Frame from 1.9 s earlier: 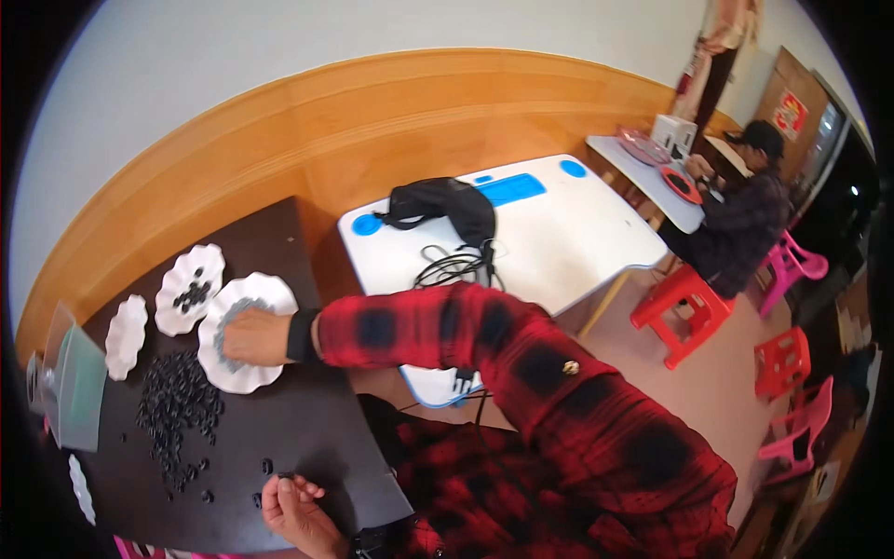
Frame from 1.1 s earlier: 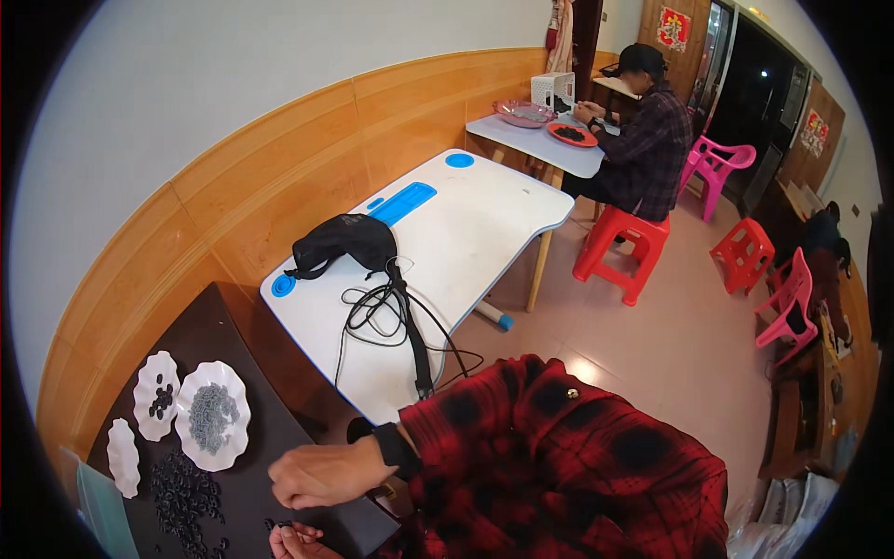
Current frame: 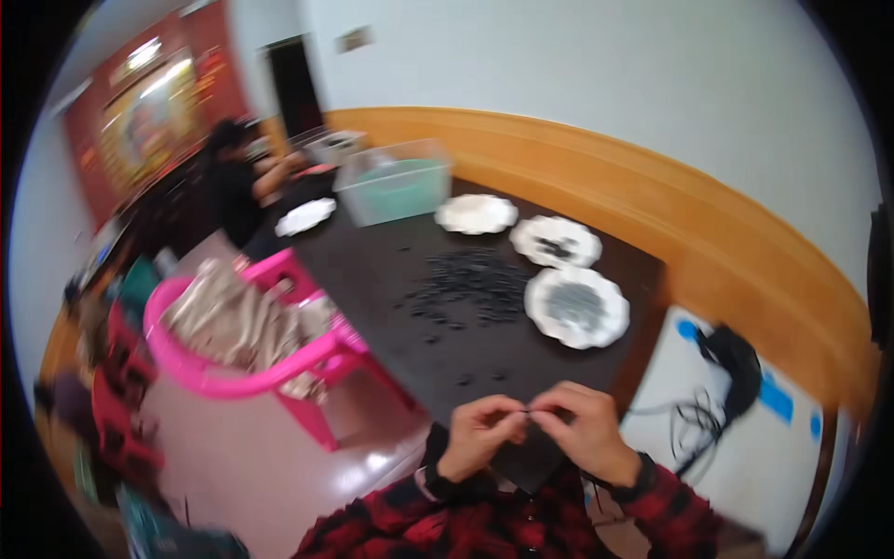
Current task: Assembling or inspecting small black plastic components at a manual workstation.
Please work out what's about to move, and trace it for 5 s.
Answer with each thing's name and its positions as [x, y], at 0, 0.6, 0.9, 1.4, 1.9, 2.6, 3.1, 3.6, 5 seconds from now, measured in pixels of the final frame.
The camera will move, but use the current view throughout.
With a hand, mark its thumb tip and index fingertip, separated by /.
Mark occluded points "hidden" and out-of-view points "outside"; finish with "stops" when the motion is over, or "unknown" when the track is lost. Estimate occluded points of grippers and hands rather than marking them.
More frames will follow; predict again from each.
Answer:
small black plastic plunger insert: [524, 409] [486, 383] [492, 397] [496, 399] hidden hidden [494, 408] [493, 409] [457, 397]
tiny metal spring: hidden [497, 384] [510, 393] [503, 397] [501, 401] [500, 405] [497, 407] hidden [462, 393]
left hand: [515, 412]/[520, 409] [482, 384]/[487, 383] [483, 398]/[488, 397] [487, 400]/[492, 400] unknown
right hand: [543, 415]/[541, 407] [514, 384]/[511, 379] [520, 395]/[516, 387] [514, 398]/[512, 388] [513, 401]/[511, 391] [514, 407]/[512, 396] [510, 409]/[508, 398] [509, 410]/[504, 400] [510, 370]/[498, 351]

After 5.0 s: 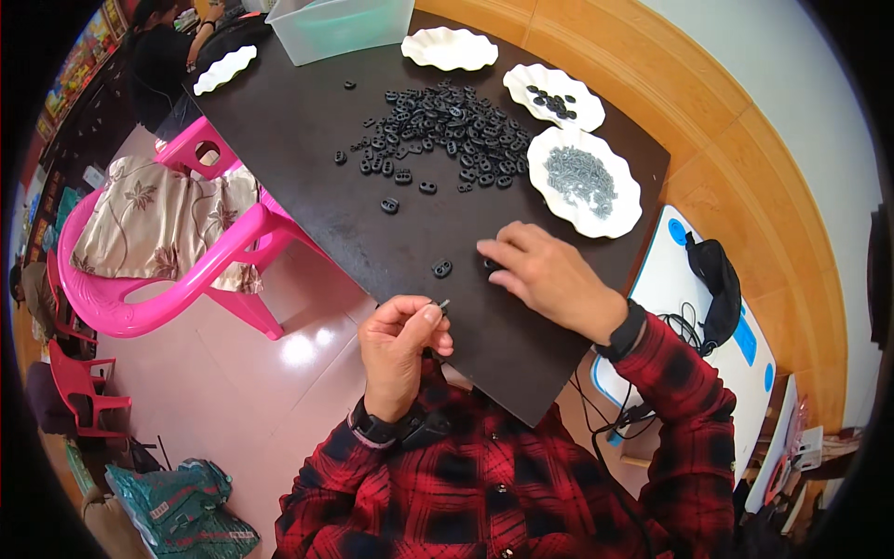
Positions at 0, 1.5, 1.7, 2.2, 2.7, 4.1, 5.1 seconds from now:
small black plastic plunger insert: [439, 309] [509, 326] [508, 325] [501, 325] [501, 323] [517, 302] [518, 301]
tiny metal spring: [446, 303] [516, 327] [515, 325] [509, 324] [507, 322] [523, 301] hidden
black two-hole cord lock housing: [490, 263] [526, 322] [533, 328] [529, 328] [552, 308] [544, 287] [537, 294]
left hand: [430, 308]/[434, 309] [499, 325]/[506, 324] [498, 327]/[504, 325] [494, 323]/[500, 325] [491, 324]/[498, 326] [510, 307]/[513, 308] [516, 305]/[517, 310]
right hand: [507, 269]/[494, 242] [541, 325]/[527, 302] [534, 340]/[518, 309] [531, 350]/[514, 316] [554, 321]/[533, 293] [564, 299]/[525, 273] [551, 304]/[520, 279]

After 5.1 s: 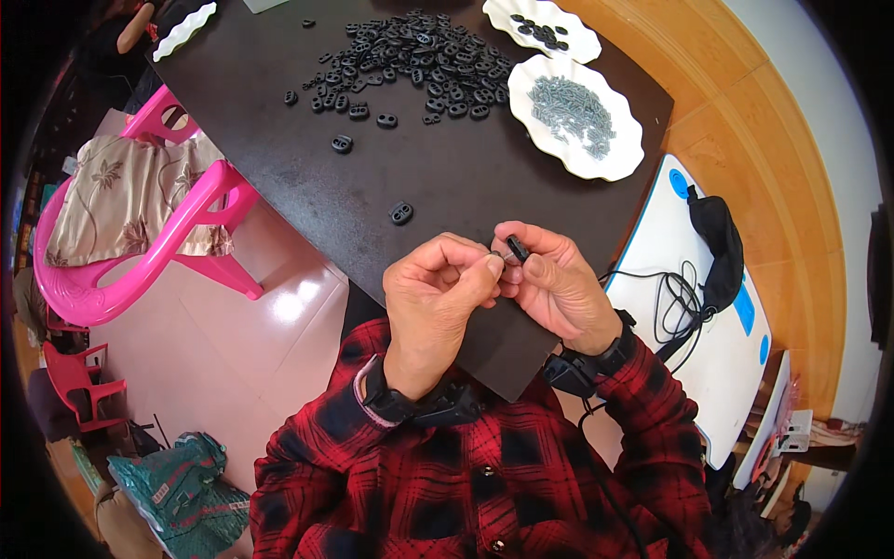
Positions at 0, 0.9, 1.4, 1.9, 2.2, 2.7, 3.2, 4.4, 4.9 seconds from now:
small black plastic plunger insert: [494, 254] [484, 258] [482, 256] [483, 260] [478, 261] [476, 264] [479, 264] [494, 264] [475, 262]
black two-hole cord lock housing: [517, 247] [508, 252] [505, 249] [504, 253] [499, 256] [502, 258] [521, 251] [517, 255] [509, 251]
left hand: [491, 260]/[494, 266] [481, 265]/[481, 271] [479, 262]/[477, 266] [477, 264]/[477, 269] [472, 267]/[473, 270] [470, 266]/[473, 269] [474, 266]/[474, 266] [487, 266]/[489, 269] [469, 264]/[471, 267]
right hand: [536, 260]/[498, 227] [519, 271]/[493, 230] [522, 263]/[487, 233] [511, 271]/[488, 232] [501, 279]/[486, 235] [503, 282]/[493, 238] [533, 262]/[504, 236] [530, 269]/[501, 239] [512, 269]/[496, 232]

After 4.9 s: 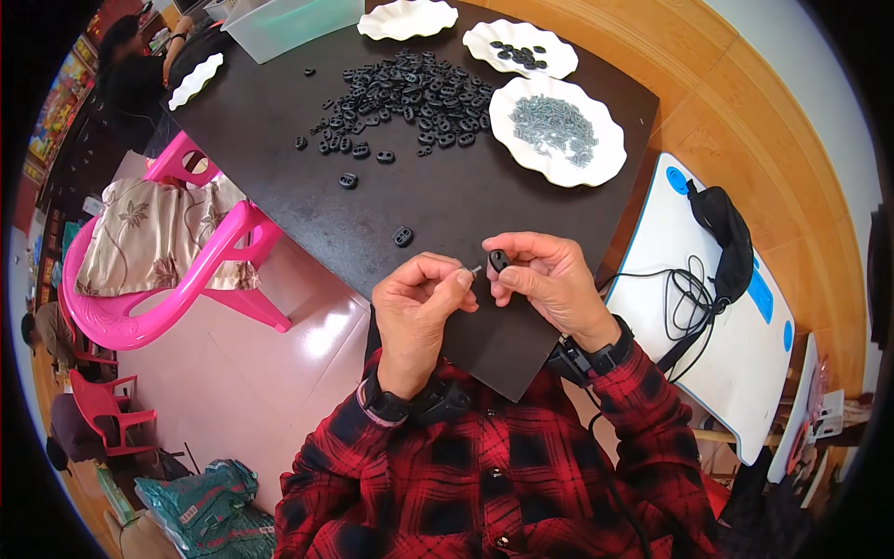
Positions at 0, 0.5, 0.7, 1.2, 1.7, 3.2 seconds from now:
black two-hole cord lock housing: [499, 260] [491, 282] [489, 279] [490, 280] [490, 277] [530, 260]
right hand: [502, 276]/[486, 244] [506, 288]/[497, 268] [502, 287]/[498, 264] [503, 289]/[495, 269] [499, 292]/[491, 261] [541, 271]/[517, 248]

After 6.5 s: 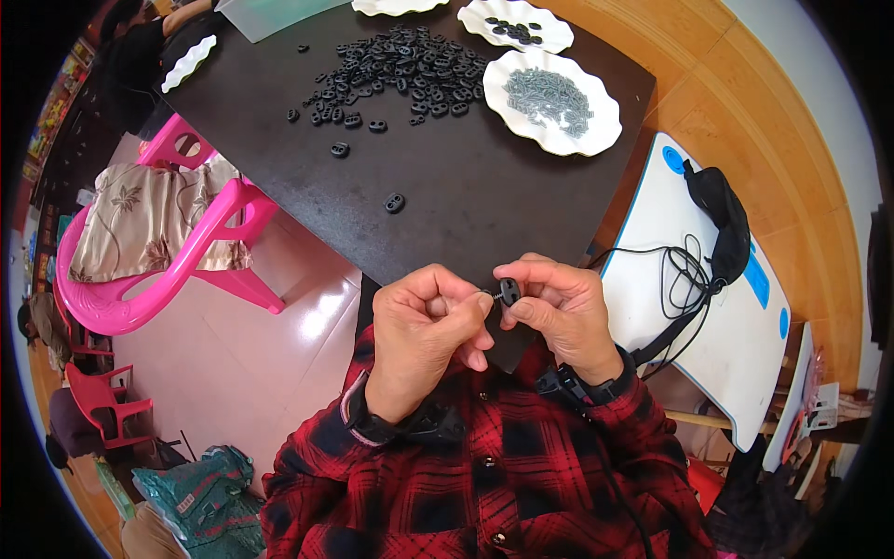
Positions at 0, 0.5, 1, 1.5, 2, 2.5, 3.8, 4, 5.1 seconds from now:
black two-hole cord lock housing: [510, 291] [504, 292] [505, 287] [501, 292] [497, 279] [471, 240] [481, 232] [483, 236] [482, 243]
right hand: [510, 310]/[498, 270] [506, 310]/[498, 272] [511, 304]/[501, 266] [506, 308]/[496, 272] [507, 288]/[481, 251] [488, 263]/[489, 227] [507, 230]/[498, 214] [506, 232]/[498, 220] [502, 242]/[495, 229]

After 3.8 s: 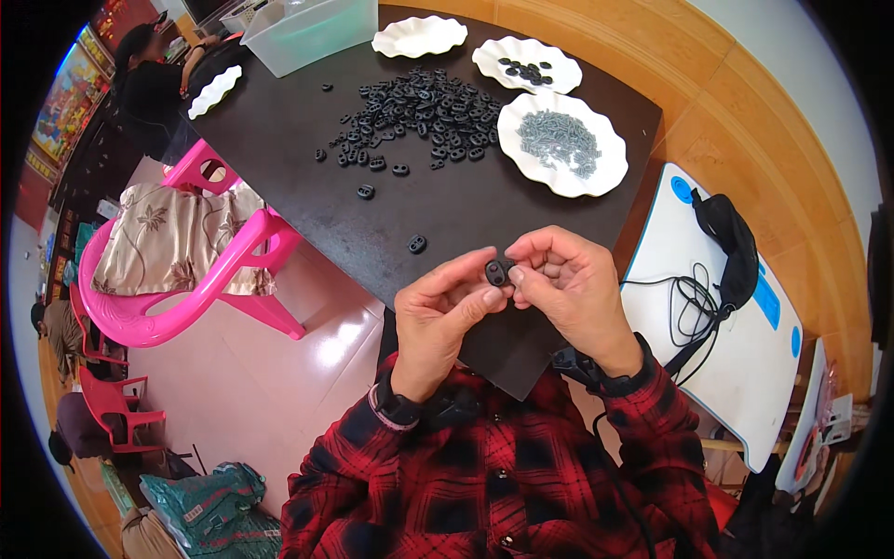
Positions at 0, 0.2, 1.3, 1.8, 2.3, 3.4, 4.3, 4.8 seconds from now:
black two-hole cord lock housing: [496, 273] [497, 275] [496, 282] [494, 283] [491, 298] [503, 285] [496, 274] [497, 278]
left hand: [490, 287]/[489, 253] [493, 293]/[489, 255] [497, 297]/[501, 259] [489, 300]/[490, 247] [486, 308]/[494, 259] [493, 298]/[503, 269] [492, 287]/[500, 259] [491, 286]/[500, 265]
right hand: [519, 270]/[511, 256] [518, 273]/[511, 262] [515, 281]/[508, 269] [511, 289]/[503, 264] [507, 302]/[497, 286] [519, 296]/[514, 277] [515, 284]/[509, 264] [512, 287]/[509, 268]

